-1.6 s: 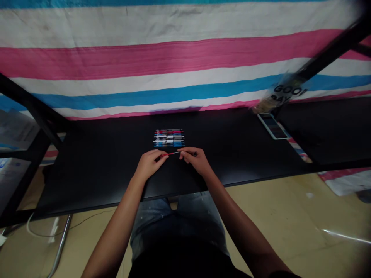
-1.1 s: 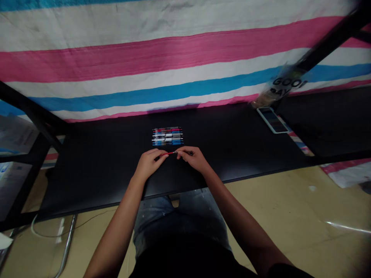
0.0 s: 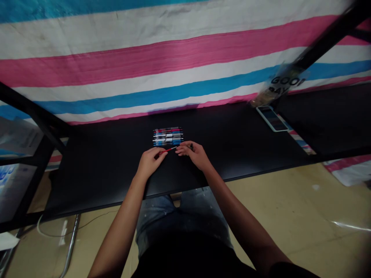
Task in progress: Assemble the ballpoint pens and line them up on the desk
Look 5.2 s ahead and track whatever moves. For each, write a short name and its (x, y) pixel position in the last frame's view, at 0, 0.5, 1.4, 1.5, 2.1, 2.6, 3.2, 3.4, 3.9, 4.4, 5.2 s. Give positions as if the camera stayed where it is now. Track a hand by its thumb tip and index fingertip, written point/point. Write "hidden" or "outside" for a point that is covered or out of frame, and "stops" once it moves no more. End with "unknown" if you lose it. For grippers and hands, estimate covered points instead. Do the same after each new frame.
right hand: (182, 146)/(181, 146) (181, 148)/(177, 148) (181, 150)/(179, 149) (181, 150)/(179, 150) (181, 150)/(179, 150) (178, 152)/(177, 151) (194, 139)/(185, 150) (186, 145)/(183, 146) (180, 151)/(179, 150) (178, 156)/(177, 151) (179, 153)/(178, 150)

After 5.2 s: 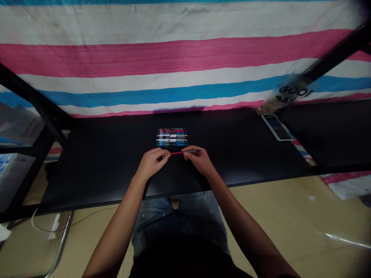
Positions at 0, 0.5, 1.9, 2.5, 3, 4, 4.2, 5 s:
left hand: (169, 155)/(171, 155) (170, 155)/(169, 156) (164, 151)/(169, 148) (166, 149)/(166, 144) (167, 151)/(166, 146) (165, 150)/(169, 147) (171, 154)/(173, 151) (174, 156)/(176, 154)

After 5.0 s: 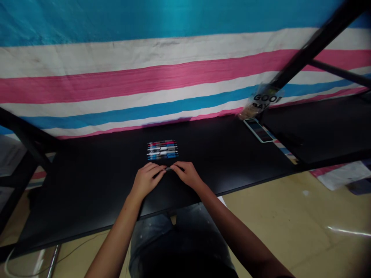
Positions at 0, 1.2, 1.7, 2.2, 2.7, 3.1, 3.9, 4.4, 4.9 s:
ballpoint pen with red refill: (168, 168) (167, 168) (167, 168) (163, 166) (162, 170) (160, 169) stops
left hand: (165, 171)/(167, 168) (164, 172)/(165, 169) (165, 173)/(166, 170) (137, 156)/(149, 165) (135, 155)/(143, 170) (136, 155)/(145, 167) (129, 156)/(146, 161) stops
right hand: (170, 168)/(169, 171) (171, 166)/(175, 173) (172, 165)/(178, 176) (170, 170)/(176, 175) (166, 174)/(170, 175) stops

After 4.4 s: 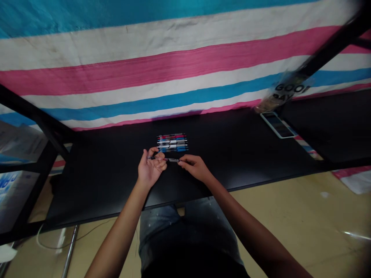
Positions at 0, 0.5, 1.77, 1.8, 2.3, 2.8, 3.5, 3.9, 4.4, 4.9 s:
row of colored ballpoint pens: (173, 143) (173, 143) (173, 143) (173, 143) (173, 143) (173, 143) (173, 144) (172, 144) (171, 148) (175, 172)
left hand: (145, 146)/(157, 150) (142, 146)/(157, 150) (161, 159)/(162, 157) (161, 159)/(163, 156) (161, 156)/(162, 156) (159, 155)/(160, 156) (156, 131)/(162, 127) (151, 129)/(161, 127) (147, 135)/(160, 130) (149, 159)/(163, 153)
right hand: (178, 162)/(179, 165) (177, 163)/(178, 166) (184, 158)/(181, 157) (184, 157)/(181, 157) (185, 154)/(183, 154) (187, 153)/(184, 153) (186, 129)/(181, 127) (187, 128)/(182, 127) (193, 129)/(180, 130) (205, 155)/(186, 153)

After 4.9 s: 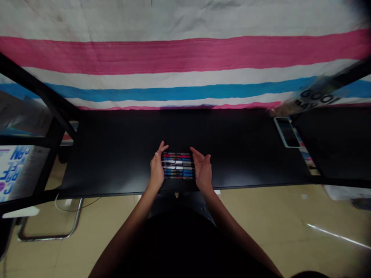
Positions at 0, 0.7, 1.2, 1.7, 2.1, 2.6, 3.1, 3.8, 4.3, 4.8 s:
left hand: (156, 152)/(169, 146) (160, 155)/(169, 153) (156, 156)/(167, 154) (154, 156)/(165, 155) (152, 155)/(161, 155) (173, 179)/(170, 168) (162, 158)/(165, 155) (166, 157)/(167, 154) stops
right hand: (209, 155)/(191, 149) (197, 157)/(187, 154) (202, 158)/(191, 155) (199, 160)/(189, 158) (194, 160)/(188, 157) (182, 154)/(179, 154) (181, 153)/(179, 156) (181, 154)/(179, 156) (183, 153)/(181, 154) (185, 186)/(186, 170)

